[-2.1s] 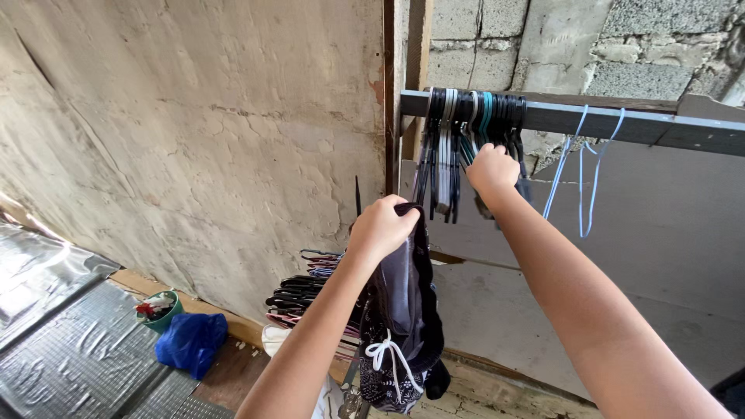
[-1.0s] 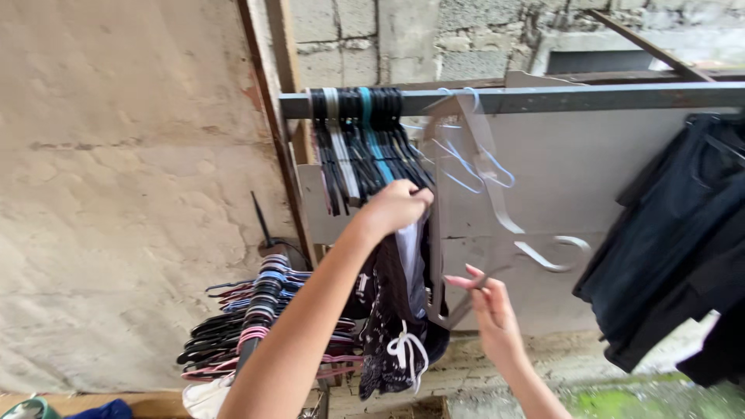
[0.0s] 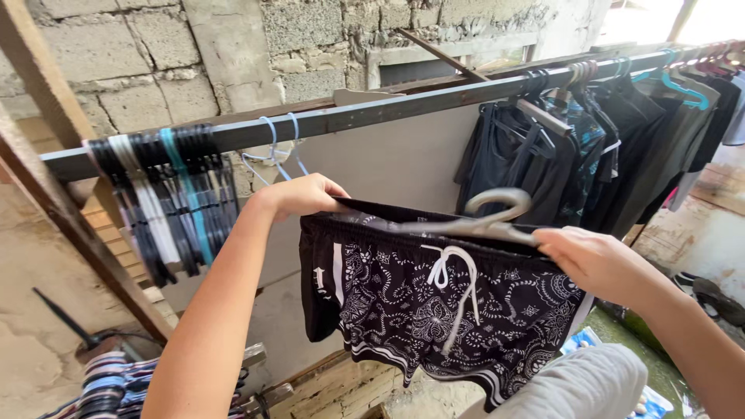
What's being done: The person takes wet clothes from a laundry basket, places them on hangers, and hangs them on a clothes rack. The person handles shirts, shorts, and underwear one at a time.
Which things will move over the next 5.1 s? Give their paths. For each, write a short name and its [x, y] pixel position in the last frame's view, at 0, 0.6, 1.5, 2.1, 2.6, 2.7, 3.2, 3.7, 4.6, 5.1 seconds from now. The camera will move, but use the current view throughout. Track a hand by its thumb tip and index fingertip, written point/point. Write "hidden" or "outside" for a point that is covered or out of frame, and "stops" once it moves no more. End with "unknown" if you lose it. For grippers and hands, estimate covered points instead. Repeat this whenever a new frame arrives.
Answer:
black paisley shorts with white drawstring: [440, 298] [496, 275] [570, 248] [566, 249] [555, 243] [552, 253] [552, 266] [548, 246] [553, 236] [527, 248]
grey plastic hanger: [477, 235] [507, 216] [583, 207] [568, 197] [571, 214] [567, 219] [569, 223] [537, 213] [537, 200] [524, 188]
left hand: [350, 209]/[353, 208] [484, 220]/[480, 207] [554, 210]/[545, 201] [533, 199]/[536, 183] [544, 208]/[543, 202] [538, 213]/[537, 211] [541, 235]/[541, 215] [543, 210]/[542, 184] [532, 195]/[534, 177] [517, 177]/[525, 165]
right hand: [547, 250]/[539, 231] [572, 224]/[556, 208] [645, 194]/[645, 184] [608, 241]/[604, 236] [587, 183]/[577, 182] [577, 187]/[568, 188] [570, 187]/[558, 188] [605, 223]/[596, 212] [644, 217]/[629, 215] [610, 255]/[599, 255]

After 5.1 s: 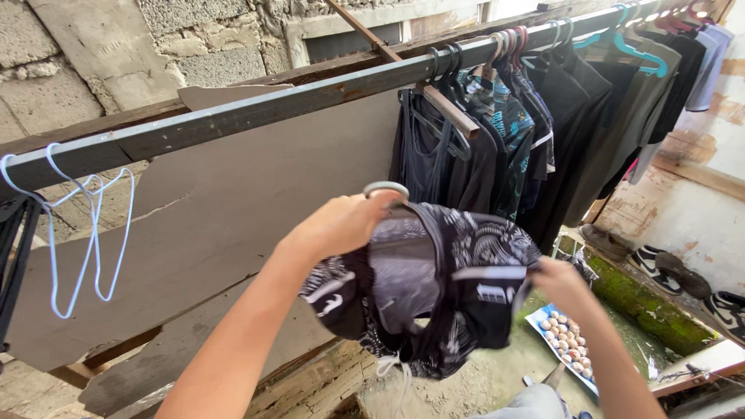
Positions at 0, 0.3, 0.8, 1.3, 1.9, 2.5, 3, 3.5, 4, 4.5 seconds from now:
black paisley shorts with white drawstring: [421, 289] [398, 289] [424, 290] [431, 303] [471, 281] [634, 303] [563, 196] [494, 167] stops
grey plastic hanger: [393, 227] [386, 224] [421, 232] [436, 244] [480, 217] [624, 216] [560, 86] [480, 67] [497, 56] hidden
left hand: [382, 212]/[395, 194] [379, 213]/[390, 189] [424, 223]/[425, 204] [402, 222]/[389, 228] [453, 219]/[447, 206] [489, 176]/[497, 152] [453, 165]/[452, 145] [453, 185]/[467, 168] [453, 164]/[449, 157] [543, 409]/outside
right hand: [535, 280]/[524, 279] [523, 300]/[516, 271] [433, 226]/[435, 202] [453, 219]/[444, 212] [523, 237]/[514, 195] outside [620, 154]/[622, 146] [502, 101]/[504, 101] [509, 161]/[530, 134] outside

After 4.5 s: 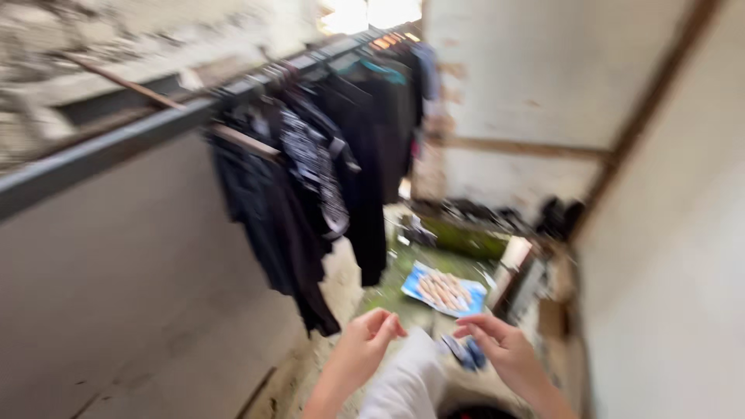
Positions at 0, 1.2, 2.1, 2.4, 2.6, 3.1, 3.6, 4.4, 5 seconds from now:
left hand: [395, 318]/[398, 332] outside outside outside/[429, 407] outside outside outside outside outside
right hand: [472, 328]/[461, 326] outside outside [571, 410]/[550, 404] [524, 405]/[502, 392] [489, 342]/[469, 328] outside outside outside

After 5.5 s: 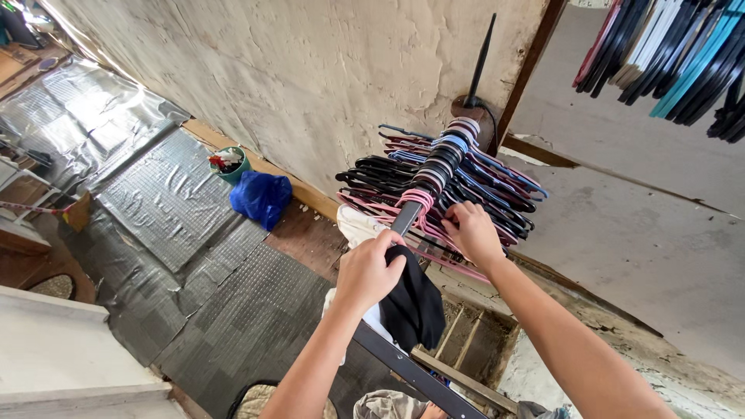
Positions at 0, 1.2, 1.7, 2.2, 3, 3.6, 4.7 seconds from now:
black underwear: [410, 303] [581, 350] [680, 308] outside outside outside outside
left hand: [400, 257]/[397, 243] [684, 288]/[643, 262] outside outside [744, 210]/[735, 220] outside outside
right hand: [445, 223]/[451, 218] outside outside outside outside outside unknown

